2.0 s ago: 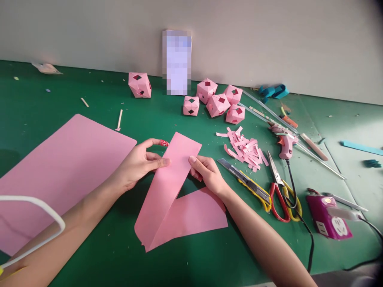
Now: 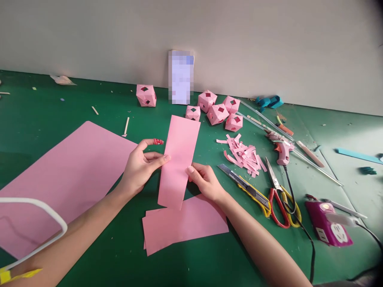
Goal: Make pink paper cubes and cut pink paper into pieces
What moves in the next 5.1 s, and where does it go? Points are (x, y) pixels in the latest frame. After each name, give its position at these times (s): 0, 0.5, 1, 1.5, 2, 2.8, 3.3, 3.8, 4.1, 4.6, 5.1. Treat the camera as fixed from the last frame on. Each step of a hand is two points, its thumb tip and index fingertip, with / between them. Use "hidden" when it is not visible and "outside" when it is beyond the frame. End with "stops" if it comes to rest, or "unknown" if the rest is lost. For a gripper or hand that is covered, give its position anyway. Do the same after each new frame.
stack of pink paper strips: (179, 163) (182, 163) (181, 154) (181, 156) (179, 147) (179, 152) stops
left hand: (173, 159)/(160, 143) (175, 159)/(168, 149) (174, 161)/(164, 145) (175, 168)/(169, 150) (174, 161)/(165, 144) (174, 164)/(165, 144) (173, 165)/(166, 146) (174, 165)/(164, 144) (175, 169)/(164, 146) stops
right hand: (186, 166)/(192, 181) (189, 165)/(191, 181) (187, 165)/(190, 183) (188, 165)/(193, 181) (181, 174)/(186, 185) (185, 166)/(188, 181) (184, 168)/(192, 181) (185, 166)/(192, 180) (184, 167)/(190, 180) (183, 169)/(193, 181) (184, 166)/(189, 181)

